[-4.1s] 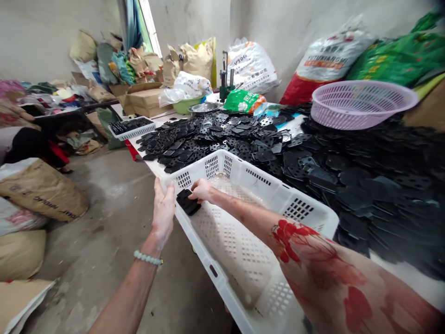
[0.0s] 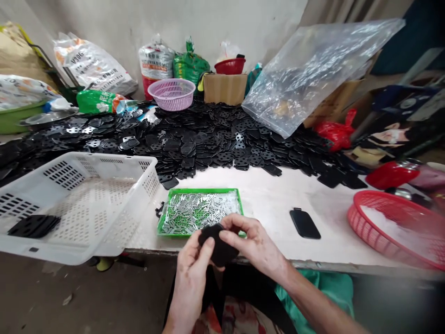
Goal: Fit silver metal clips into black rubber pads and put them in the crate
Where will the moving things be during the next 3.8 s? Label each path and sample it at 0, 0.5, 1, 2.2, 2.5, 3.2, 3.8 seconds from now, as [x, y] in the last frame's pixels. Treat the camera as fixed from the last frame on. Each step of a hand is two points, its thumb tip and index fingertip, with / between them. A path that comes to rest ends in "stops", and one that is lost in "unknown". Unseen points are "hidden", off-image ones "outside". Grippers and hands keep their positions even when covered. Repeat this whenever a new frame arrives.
black rubber pad: [218, 244] [185, 230] [181, 229] [179, 229] [174, 229] [183, 229] [188, 232]
left hand: [212, 237]/[210, 228] [181, 225]/[179, 222] [177, 223]/[177, 219] [179, 224]/[178, 221] [171, 222]/[173, 219] [181, 226]/[180, 220] [185, 226]/[187, 219]
right hand: [223, 226]/[224, 232] [217, 207]/[219, 211] [219, 206]/[219, 211] [210, 215]/[210, 218] [216, 221]/[215, 225] [212, 220]/[212, 222] [220, 213]/[214, 217]

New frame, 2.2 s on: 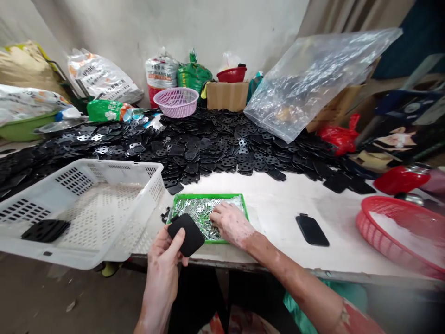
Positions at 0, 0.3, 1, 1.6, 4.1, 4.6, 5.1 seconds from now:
black rubber pad: [186, 235] [181, 235] [190, 235] [195, 238] hidden [201, 233] hidden
black perforated plate: hidden hidden hidden hidden [255, 178] [257, 172] [224, 224]
right hand: [216, 221]/[215, 224] [222, 228]/[221, 231] [218, 226]/[218, 229] [225, 219]/[220, 224] [253, 183]/[252, 177] [254, 176]/[249, 166] [220, 214]/[218, 209]

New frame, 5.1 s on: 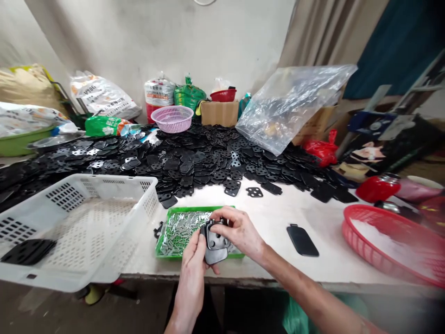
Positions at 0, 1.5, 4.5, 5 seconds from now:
black rubber pad: hidden [208, 260] [174, 253] [177, 250]
black perforated plate: [216, 237] [208, 255] hidden hidden
right hand: [212, 227]/[211, 222] [214, 246]/[214, 241] unknown

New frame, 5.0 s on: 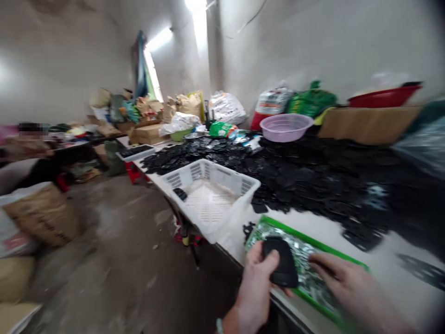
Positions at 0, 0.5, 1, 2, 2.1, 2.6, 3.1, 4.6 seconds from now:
black rubber pad: [280, 262] [305, 275] [314, 282] [318, 290] [317, 290] [290, 268] [284, 264] [307, 279]
silver metal clip: hidden [316, 250] [323, 255] [328, 262] [327, 261] hidden hidden hidden
left hand: [282, 251]/[283, 248] [308, 265]/[307, 254] [314, 271]/[316, 261] [320, 277]/[322, 274] [318, 277]/[321, 273] [293, 261]/[288, 259] [285, 254]/[284, 250] [307, 269]/[306, 260]

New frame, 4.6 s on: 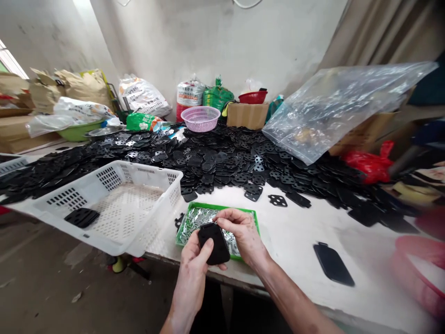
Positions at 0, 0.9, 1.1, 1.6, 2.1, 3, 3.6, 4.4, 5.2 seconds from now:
black rubber pad: [214, 244] [208, 259] [205, 259] [197, 244] [203, 247] [215, 243] [214, 246] [188, 250] [86, 223]
black perforated plate: hidden [206, 254] [203, 255] [205, 249] [206, 244] [217, 241] [216, 244] hidden [82, 219]
left hand: [212, 237]/[214, 229] [195, 240]/[205, 235] [191, 248]/[198, 239] [184, 229]/[196, 223] [198, 232]/[202, 223] [226, 234]/[211, 222] [224, 234]/[215, 223] [193, 235]/[196, 218] [54, 209]/[88, 198]
right hand: [217, 220]/[217, 219] [216, 233]/[207, 227] [210, 237]/[202, 226] [208, 243]/[206, 248] [215, 219]/[214, 222] [221, 223]/[221, 222] [220, 225]/[214, 227] [183, 229]/[179, 219] [88, 216]/[100, 220]

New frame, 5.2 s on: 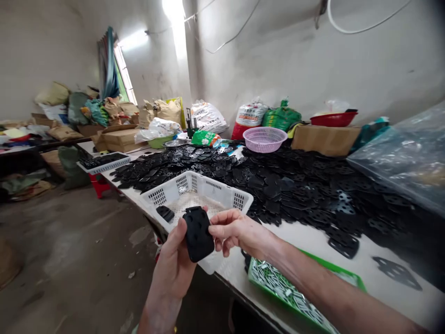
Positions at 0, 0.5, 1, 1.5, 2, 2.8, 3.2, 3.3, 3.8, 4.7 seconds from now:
black rubber pad: [198, 234] [175, 197] [163, 211] stops
black rubber pad: outside outside outside outside outside outside [286, 274] [284, 273] [297, 284] [301, 291]
black perforated plate: [197, 230] [174, 196] [163, 211] stops
left hand: [184, 216]/[199, 210] [189, 239]/[190, 226] [195, 239]/[191, 229] [193, 237]/[192, 227] [268, 272]/[263, 248] outside/[344, 320] [277, 262]/[273, 258] [281, 265]/[274, 257] [292, 274]/[286, 265] [297, 282]/[287, 269]
right hand: [208, 231]/[209, 235] [181, 195]/[182, 196] [166, 207]/[170, 205] [177, 195]/[173, 195] outside/[438, 325] outside/[428, 331] [333, 274]/[318, 272] [331, 278]/[317, 278] [320, 269]/[316, 274] [330, 282]/[317, 268]

